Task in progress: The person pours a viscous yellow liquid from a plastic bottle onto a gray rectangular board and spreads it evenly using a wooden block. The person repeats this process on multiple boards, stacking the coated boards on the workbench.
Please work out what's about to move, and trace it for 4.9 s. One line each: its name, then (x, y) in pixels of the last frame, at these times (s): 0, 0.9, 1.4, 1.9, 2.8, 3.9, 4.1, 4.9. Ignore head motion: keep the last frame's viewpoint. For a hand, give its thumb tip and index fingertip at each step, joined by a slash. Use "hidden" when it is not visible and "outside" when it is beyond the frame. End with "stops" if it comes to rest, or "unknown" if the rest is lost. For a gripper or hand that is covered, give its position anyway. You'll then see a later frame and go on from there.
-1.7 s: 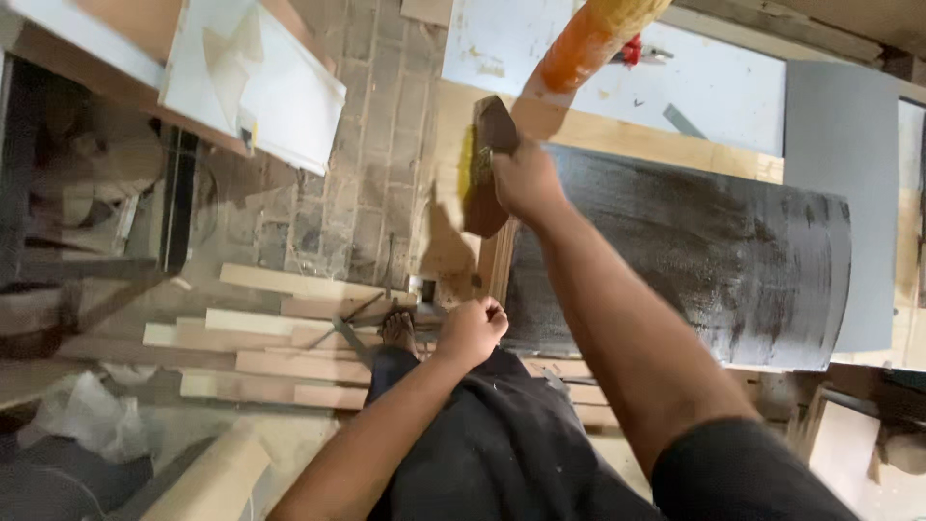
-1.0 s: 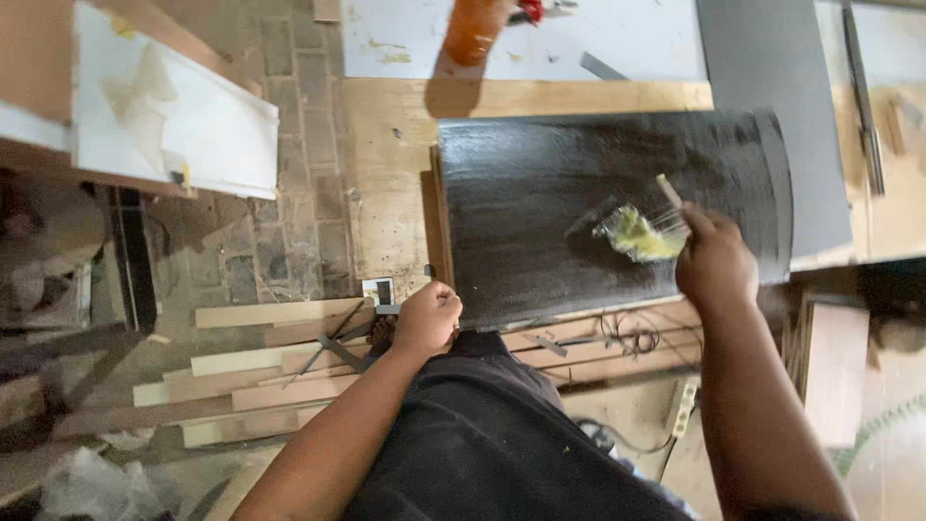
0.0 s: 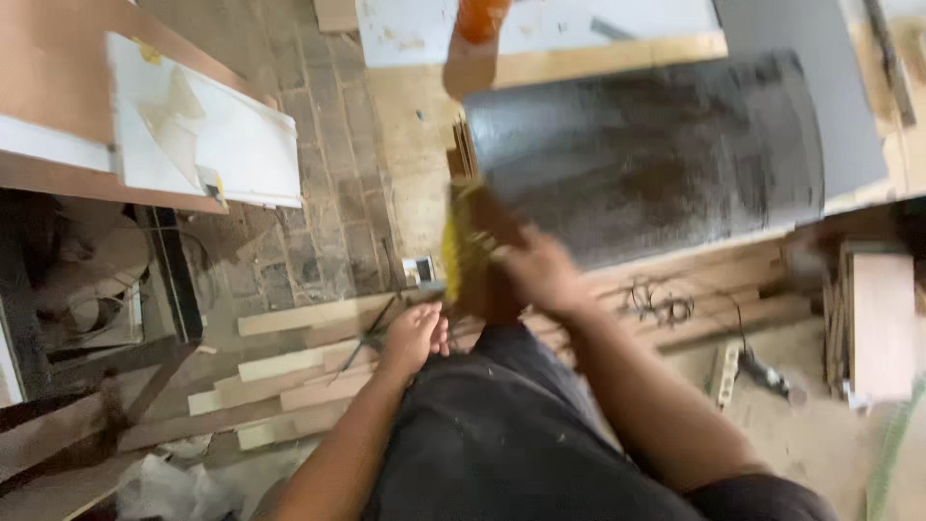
wooden glue spreader block: (480, 253) (856, 173) (856, 244) (749, 328) (827, 229) (789, 176) (792, 207) (708, 182)
gray rectangular laminate sheet: (644, 166) (709, 147) (758, 147) (788, 118) (784, 58) (786, 86) (780, 86) (746, 76)
left hand: (439, 315)/(442, 310) (499, 265)/(483, 260) (506, 187)/(500, 202) (683, 57)/(674, 21) (680, 251)/(677, 245) (682, 244)/(685, 239) (676, 247)/(680, 240) (669, 249)/(670, 245)
right hand: (496, 254)/(513, 236) (887, 176)/(873, 168) (886, 246)/(862, 227) (773, 334)/(757, 322) (855, 239)/(841, 226) (808, 198)/(782, 192) (810, 232)/(786, 217) (738, 207)/(720, 203)

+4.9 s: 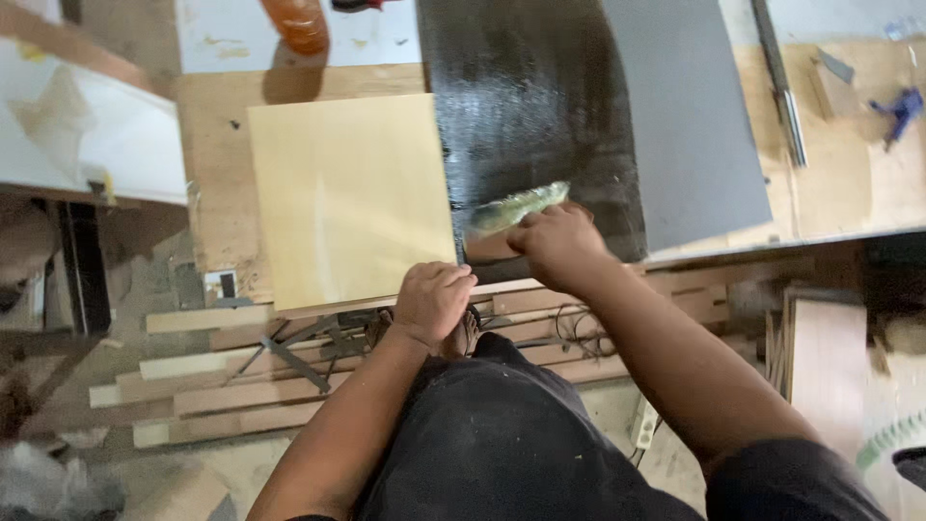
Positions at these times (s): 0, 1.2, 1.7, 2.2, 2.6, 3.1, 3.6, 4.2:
wooden glue spreader block: (514, 224) (511, 200) (494, 218) (512, 274) (520, 290) (526, 335) (625, 441) outside
gray rectangular laminate sheet: (528, 116) (526, 121) (523, 128) (534, 110) (534, 110) (537, 125) (587, 50) outside
left hand: (472, 290)/(473, 287) (472, 288)/(465, 298) (475, 303)/(464, 303) (436, 215)/(435, 202) (443, 99)/(424, 80) (452, 89)/(450, 80) (494, 23)/(498, 6) outside
right hand: (538, 255)/(529, 248) (542, 227)/(514, 219) (514, 242)/(494, 231) (526, 299)/(500, 290) (532, 320)/(503, 306) (547, 361)/(521, 348) (615, 470)/(627, 446) outside

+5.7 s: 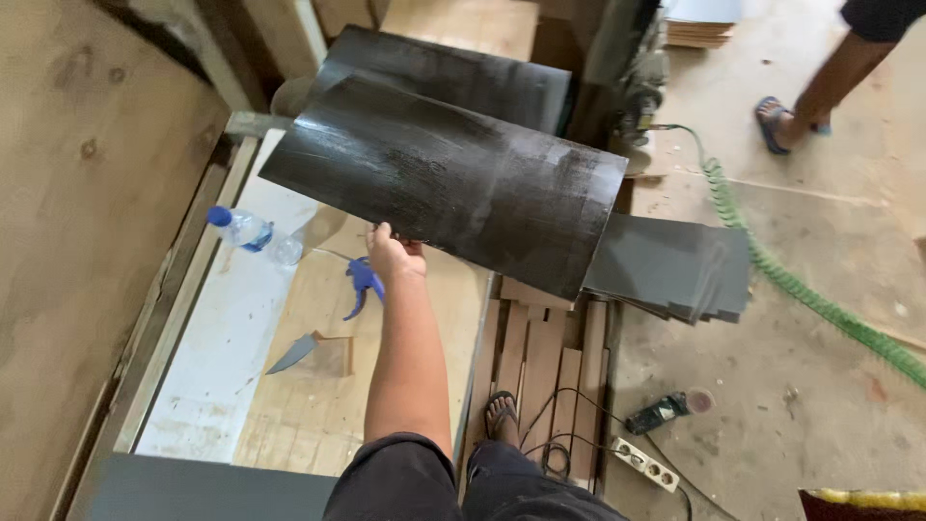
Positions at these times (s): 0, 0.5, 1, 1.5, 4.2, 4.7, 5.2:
wooden glue spreader block: hidden hidden (798, 359) (685, 256) hidden (639, 275) (450, 438)
gray rectangular laminate sheet: (449, 181) (408, 206) (403, 226) (427, 225) outside stops
pinkish-brown plywood panels: (535, 294) (535, 294) (535, 294) (535, 294) (613, 264) (578, 309) (578, 309)
left hand: (385, 229)/(380, 227) (379, 268)/(369, 265) (364, 286)/(354, 298) (382, 315)/(375, 305) unknown

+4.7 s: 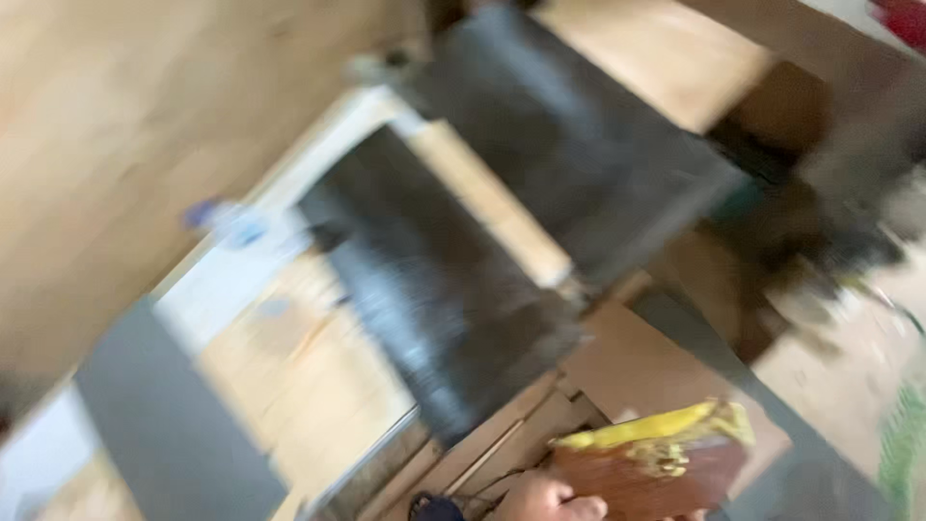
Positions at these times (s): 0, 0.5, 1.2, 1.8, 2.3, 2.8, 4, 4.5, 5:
wooden glue spreader block: (654, 463) (277, 374) (254, 323) hidden hidden (127, 418) (200, 383) (133, 348) (181, 329)
gray rectangular laminate sheet: (166, 427) (166, 427) (166, 427) (95, 359) (164, 421) (184, 397) (134, 424) (140, 423) (142, 424)
left hand: (589, 505)/(568, 518) (246, 458)/(282, 472) (317, 392)/(326, 400) (99, 458)/(147, 453) (82, 472)/(102, 472) (108, 421)/(105, 425) (156, 490)/(156, 443) stops

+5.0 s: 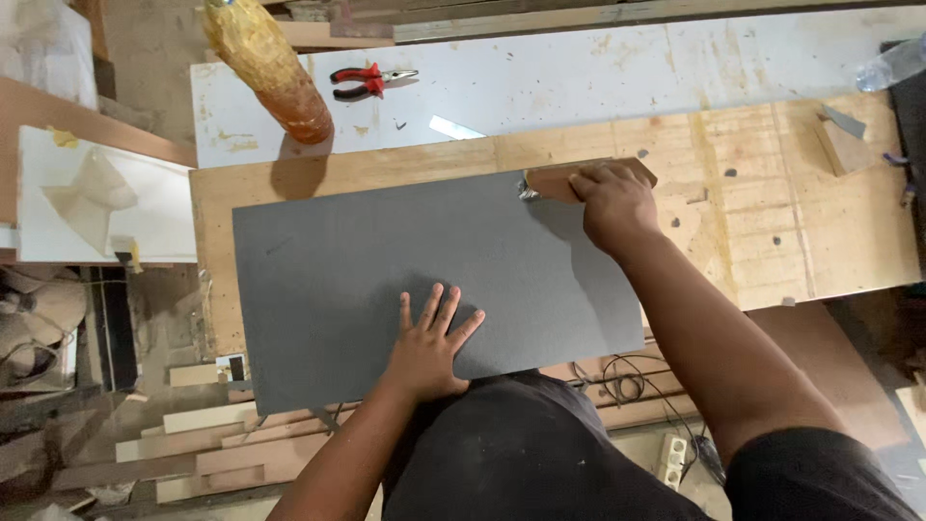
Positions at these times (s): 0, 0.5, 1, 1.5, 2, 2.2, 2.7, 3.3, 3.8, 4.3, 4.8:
wooden glue spreader block: (582, 179) (586, 188) (587, 242) (621, 334) (625, 368) (621, 382) (536, 192) (535, 181) (560, 322) (559, 329) (473, 204)
gray rectangular laminate sheet: (437, 289) (435, 285) (423, 282) (413, 277) (410, 280) (412, 280) (423, 286) (424, 277) (414, 274) (415, 282) (425, 278)
right hand: (594, 205)/(572, 190) (596, 217)/(578, 203) (616, 267)/(612, 262) (633, 366)/(611, 351) (646, 404)/(619, 384) (668, 430)/(633, 400) (543, 218)/(528, 198) (546, 216)/(524, 189) (575, 352)/(553, 334) (606, 376)/(577, 343) (491, 228)/(470, 208)

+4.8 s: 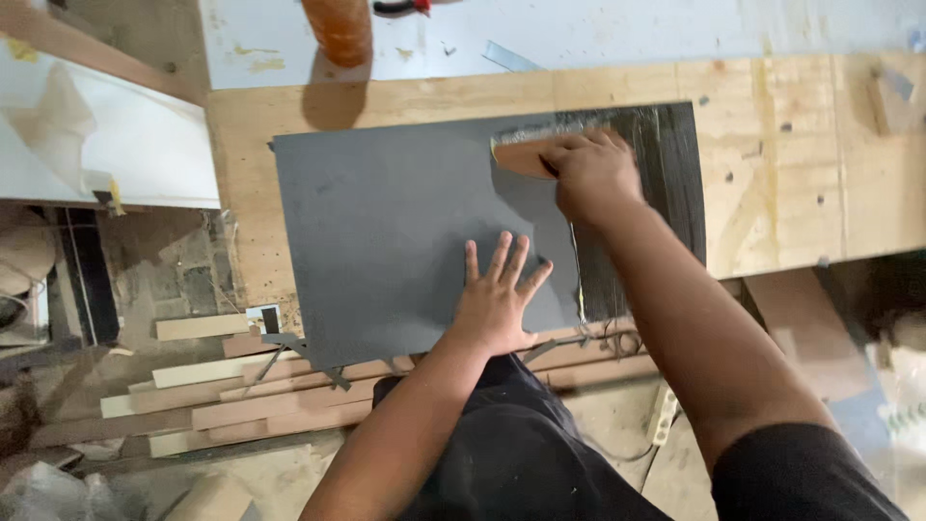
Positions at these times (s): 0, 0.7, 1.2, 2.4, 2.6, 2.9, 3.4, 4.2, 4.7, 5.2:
wooden glue spreader block: (547, 152) (573, 195) (597, 332) (529, 198) (552, 276) (554, 372) (483, 154) (492, 150) (517, 286) (503, 395)
left hand: (533, 344)/(551, 272) (537, 321)/(527, 262) (490, 294)/(477, 243) (476, 278)/(466, 236) (466, 272)/(461, 237) (460, 272)/(459, 239) (462, 272)/(453, 256) (466, 268)/(455, 258) (397, 277)/(378, 229) (371, 281)/(349, 222)
right hand: (566, 178)/(542, 156) (583, 226)/(556, 207) (605, 372)/(581, 349) (558, 210)/(542, 204) (553, 303)/(534, 292) (568, 390)/(547, 386) (492, 178)/(479, 158) (498, 191)/(482, 174) (512, 321)/(511, 317) (522, 455)/(484, 407)

